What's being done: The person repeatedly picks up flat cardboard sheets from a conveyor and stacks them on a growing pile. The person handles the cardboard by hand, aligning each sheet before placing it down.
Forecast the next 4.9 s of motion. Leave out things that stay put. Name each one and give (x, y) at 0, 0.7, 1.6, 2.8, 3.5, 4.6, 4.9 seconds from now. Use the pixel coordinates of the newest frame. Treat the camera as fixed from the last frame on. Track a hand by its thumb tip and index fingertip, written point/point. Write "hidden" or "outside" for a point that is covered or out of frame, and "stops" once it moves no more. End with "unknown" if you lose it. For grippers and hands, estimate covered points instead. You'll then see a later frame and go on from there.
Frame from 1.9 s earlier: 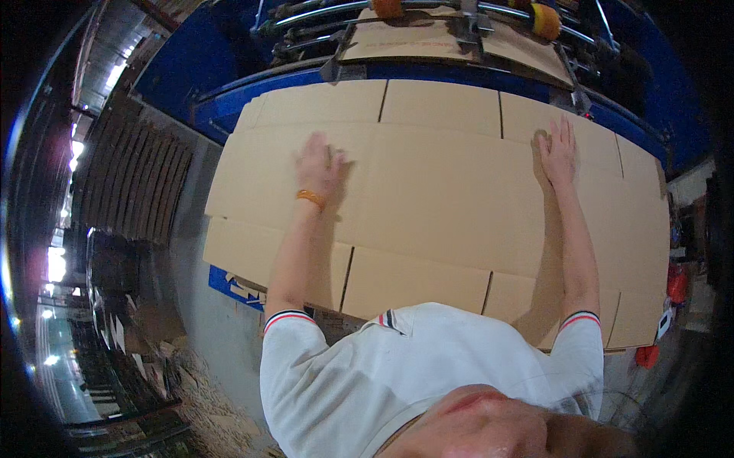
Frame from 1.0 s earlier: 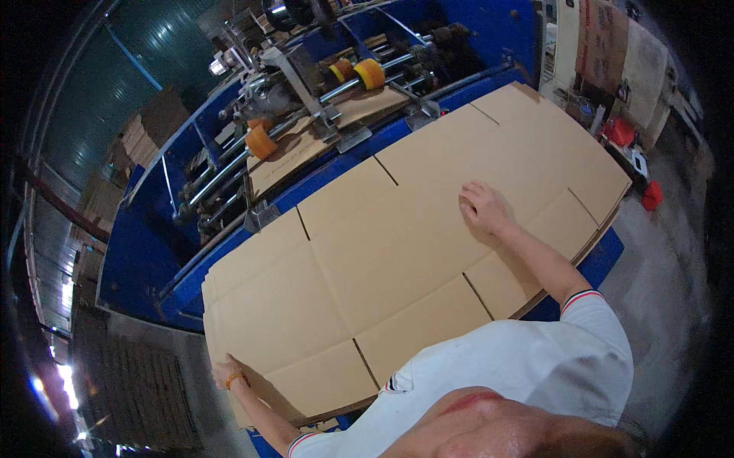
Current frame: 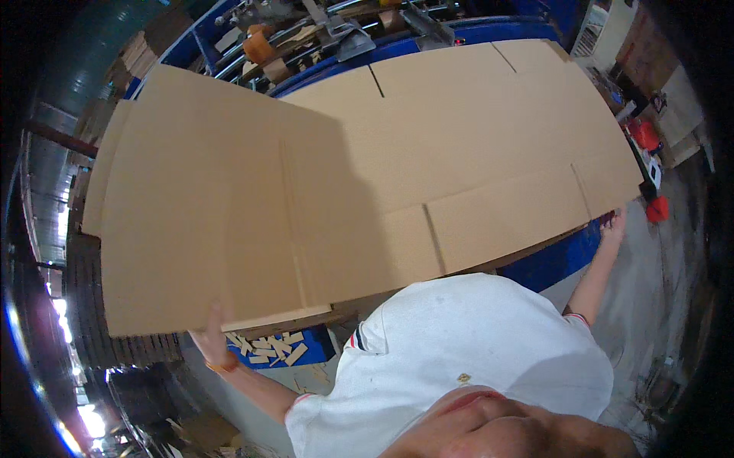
printed cardboard box blank: (373, 177) (391, 161) (339, 106) (241, 101) (241, 101) hidden hidden
printed cardboard box blank: hidden (389, 265) (389, 265) (389, 265) (284, 230) (350, 183) (370, 181)
left hand: (213, 306)/(202, 298) (313, 255)/(310, 227) (317, 175)/(329, 148) (195, 187)/(195, 192) (212, 254)/(205, 266) (199, 292)/(190, 283) (219, 274)/(208, 270)
right hand: (621, 203)/(613, 204) (497, 194)/(503, 150) (418, 144)/(410, 110) (464, 84)/(465, 76) (442, 81)/(442, 74) (620, 208)/(612, 205) (610, 209)/(606, 202)

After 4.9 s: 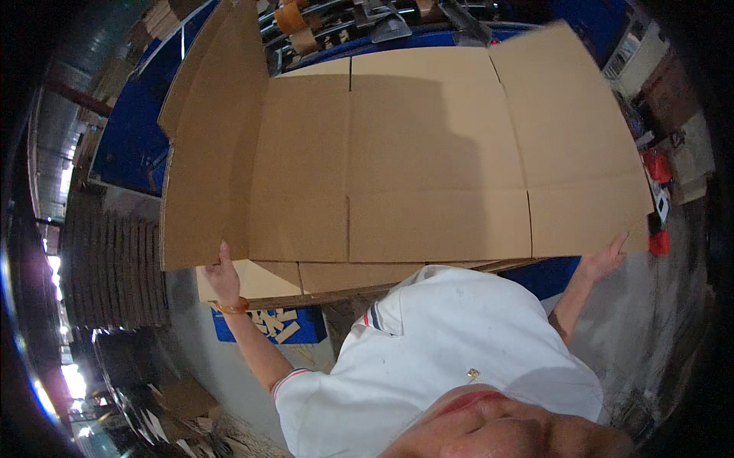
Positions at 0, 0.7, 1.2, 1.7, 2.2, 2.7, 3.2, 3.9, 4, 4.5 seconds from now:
printed cardboard box blank: (390, 166) (402, 139) (392, 166) (398, 170) (390, 173) (383, 175) (394, 160) (365, 174) (365, 165) (353, 166)
left hand: (223, 243)/(213, 238) (353, 232)/(377, 206) (286, 255)/(282, 236) (275, 187)/(253, 175) (437, 77)/(428, 78) (412, 88)/(409, 91) (442, 98)/(442, 102) (385, 162)/(364, 140) (247, 206)/(225, 214) (173, 277)/(179, 268)
right hand: (622, 233)/(618, 226) (480, 207)/(471, 180) (459, 273)/(450, 237) (475, 211)/(469, 186) (497, 74)/(500, 88) (494, 75)/(490, 87) (515, 122)/(502, 136) (487, 141)/(497, 121) (499, 148)/(508, 126) (529, 219)/(530, 196)

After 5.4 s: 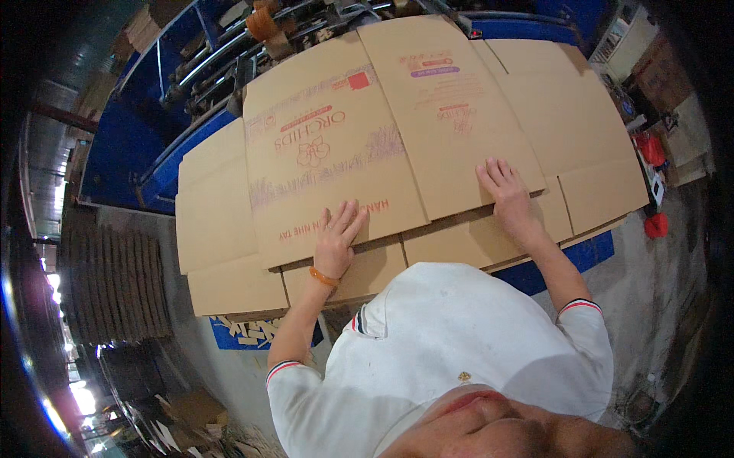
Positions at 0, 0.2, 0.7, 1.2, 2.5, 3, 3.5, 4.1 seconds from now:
printed cardboard box blank: (384, 137) (384, 133) (354, 152) (393, 161) (396, 96) (375, 99) (376, 130) (375, 119)
left hand: (345, 236)/(365, 209) (343, 230)/(363, 202) (357, 244)/(371, 216) (291, 201)/(277, 187) (130, 44)/(166, 46) (126, 38)/(176, 31) (136, 28)/(174, 24) (217, 129)/(244, 132)
right hand: (498, 191)/(482, 165) (499, 185)/(482, 159) (533, 189)/(517, 157) (638, 196)/(650, 209) (548, 213)/(550, 196) (492, 243)/(495, 229) (464, 290)/(457, 275) (455, 270)/(446, 249)

